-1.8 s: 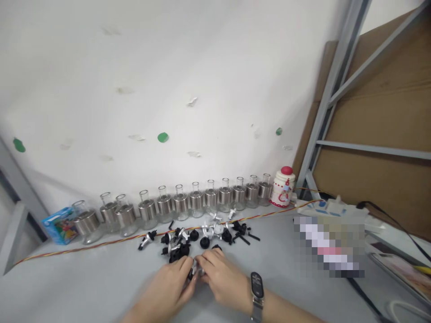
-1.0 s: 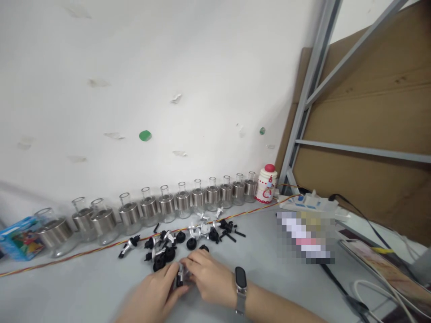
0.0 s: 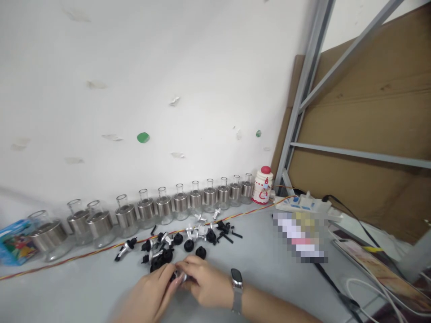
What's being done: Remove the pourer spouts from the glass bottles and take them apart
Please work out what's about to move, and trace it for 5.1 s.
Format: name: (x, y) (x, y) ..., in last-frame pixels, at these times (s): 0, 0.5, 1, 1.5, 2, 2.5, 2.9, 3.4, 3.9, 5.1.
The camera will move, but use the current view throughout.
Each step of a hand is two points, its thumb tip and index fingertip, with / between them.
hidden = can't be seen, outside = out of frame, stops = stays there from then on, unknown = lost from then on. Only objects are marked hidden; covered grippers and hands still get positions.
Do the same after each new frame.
silver and black pourer spout: (181, 276) (184, 273) (182, 264) (180, 270) (179, 277) (188, 285) (189, 288) (189, 277) (189, 279) (187, 273)
left hand: (179, 279)/(180, 281) (184, 288)/(179, 279) (179, 277)/(176, 278) (177, 271)/(173, 262) (173, 271)/(172, 270) (185, 282)/(180, 276) (185, 282)/(179, 282) (182, 276)/(175, 270) (177, 278)/(180, 286) (180, 270)/(184, 265)
right hand: (184, 285)/(172, 272) (182, 289)/(177, 259) (183, 259)/(181, 269) (185, 256)/(182, 267) (177, 296)/(175, 287) (184, 304)/(190, 295) (184, 308)/(189, 297) (183, 293)/(185, 287) (184, 291)/(181, 288) (182, 284)/(182, 282)

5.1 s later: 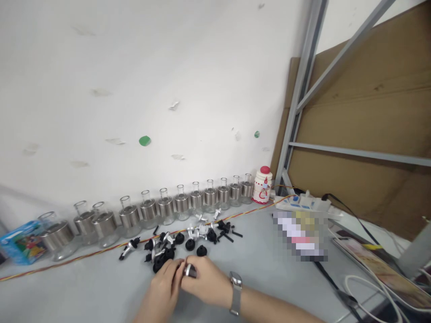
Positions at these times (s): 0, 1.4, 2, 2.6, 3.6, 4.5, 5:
left hand: (181, 268)/(185, 263) (183, 270)/(178, 271) (180, 271)/(184, 278) (183, 270)/(182, 279) (186, 274)/(181, 271) (170, 263)/(175, 272) (161, 247)/(166, 266)
right hand: (183, 280)/(183, 279) (182, 287)/(183, 281) (183, 286)/(187, 290) (184, 288)/(185, 286) (190, 279)/(190, 276) (188, 285)/(187, 290) (182, 288)/(185, 285)

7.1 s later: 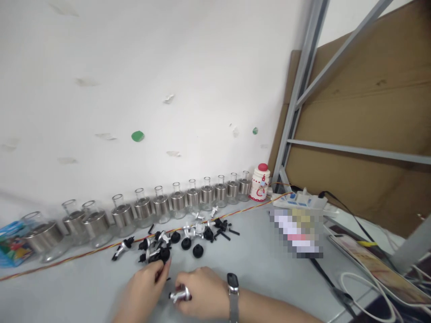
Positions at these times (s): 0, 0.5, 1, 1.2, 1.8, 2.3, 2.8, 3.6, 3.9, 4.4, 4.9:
silver and black pourer spout: (181, 294) (194, 255) (191, 260) (184, 269) (183, 269) (185, 273) (183, 277) (182, 281) (181, 281) (183, 274) (173, 242)
left hand: (168, 265)/(161, 284) (162, 259)/(159, 276) (170, 260)/(169, 249) (180, 271)/(178, 265) (172, 263)/(171, 279) (168, 255)/(160, 269) (169, 264)/(162, 277) (170, 265)/(166, 271) (167, 266)/(166, 267) (167, 263)/(172, 252) (139, 244)/(136, 243)
right hand: (177, 307)/(177, 293) (190, 255)/(191, 253) (189, 269)/(185, 258) (182, 281)/(178, 268) (182, 279)/(181, 279) (184, 280)/(187, 273) (175, 293)/(180, 272) (175, 296)/(178, 276) (174, 297)/(178, 274) (179, 286)/(179, 269) (179, 244)/(174, 228)

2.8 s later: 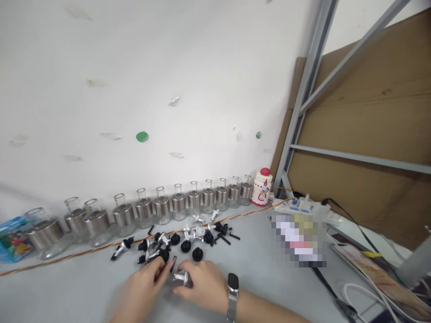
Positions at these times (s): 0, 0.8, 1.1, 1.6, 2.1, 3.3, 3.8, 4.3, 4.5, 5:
silver and black pourer spout: (182, 277) (182, 281) (181, 281) (183, 274) (173, 241) hidden hidden hidden hidden hidden
left hand: (169, 264)/(162, 276) (170, 264)/(166, 270) (166, 266)/(166, 266) (167, 262)/(172, 251) (139, 242)/(137, 241) (152, 252)/(147, 257) (150, 246)/(144, 257) (156, 252)/(148, 266) (158, 254)/(151, 268) (165, 258)/(155, 274)
right hand: (174, 293)/(179, 272) (174, 296)/(178, 276) (173, 297)/(178, 274) (179, 286)/(179, 269) (179, 244)/(175, 227) (178, 277)/(172, 278) (190, 278)/(177, 272) unknown

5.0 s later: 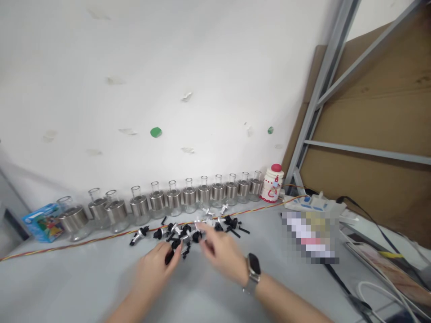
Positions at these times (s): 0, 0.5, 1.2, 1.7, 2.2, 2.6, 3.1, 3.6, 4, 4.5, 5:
silver and black pourer spout: hidden hidden hidden hidden (191, 272) (185, 256) (197, 236) (189, 255) (192, 258) (185, 255) (186, 250)
left hand: (179, 248)/(169, 262) (177, 246)/(167, 261) (183, 253)/(173, 266) (182, 251)/(171, 266) (188, 261)/(187, 271) (180, 243)/(182, 258) (146, 227)/(147, 234) unknown
right hand: (205, 245)/(199, 232) (223, 219)/(214, 202) (212, 219)/(223, 181) (188, 292)/(184, 258) (192, 280)/(191, 283) (184, 264)/(185, 270) (199, 243)/(198, 250) (188, 266)/(191, 267) (188, 268)/(190, 269) (185, 267)/(187, 272) (185, 257)/(189, 266)

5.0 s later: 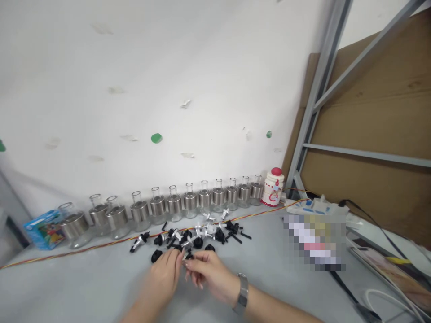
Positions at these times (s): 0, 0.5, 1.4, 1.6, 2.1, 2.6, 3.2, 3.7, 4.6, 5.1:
silver and black pourer spout: (187, 255) (201, 233) hidden hidden hidden hidden hidden hidden hidden hidden
silver and black pourer spout: hidden hidden (189, 254) (195, 250) (195, 260) (193, 255) (229, 224) hidden hidden hidden
silver and black pourer spout: (139, 241) (139, 241) (139, 241) (139, 241) (139, 241) (139, 241) (139, 241) (138, 239) (198, 259) (197, 261)
left hand: (182, 258)/(183, 259) (163, 237)/(169, 244) (189, 251)/(195, 240) (185, 253)/(183, 237) (189, 257)/(183, 264) (178, 246)/(181, 254) (164, 231)/(163, 246) (146, 241)/(139, 242) (194, 270)/(196, 267) (192, 264)/(190, 267)
right hand: (185, 261)/(189, 271) (204, 237)/(201, 237) (179, 270)/(176, 255) (194, 257)/(187, 246) (196, 261)/(191, 258) (195, 259)/(191, 260) (230, 225)/(226, 217) (213, 232)/(208, 228) (195, 240)/(198, 262) (194, 243)/(195, 261)

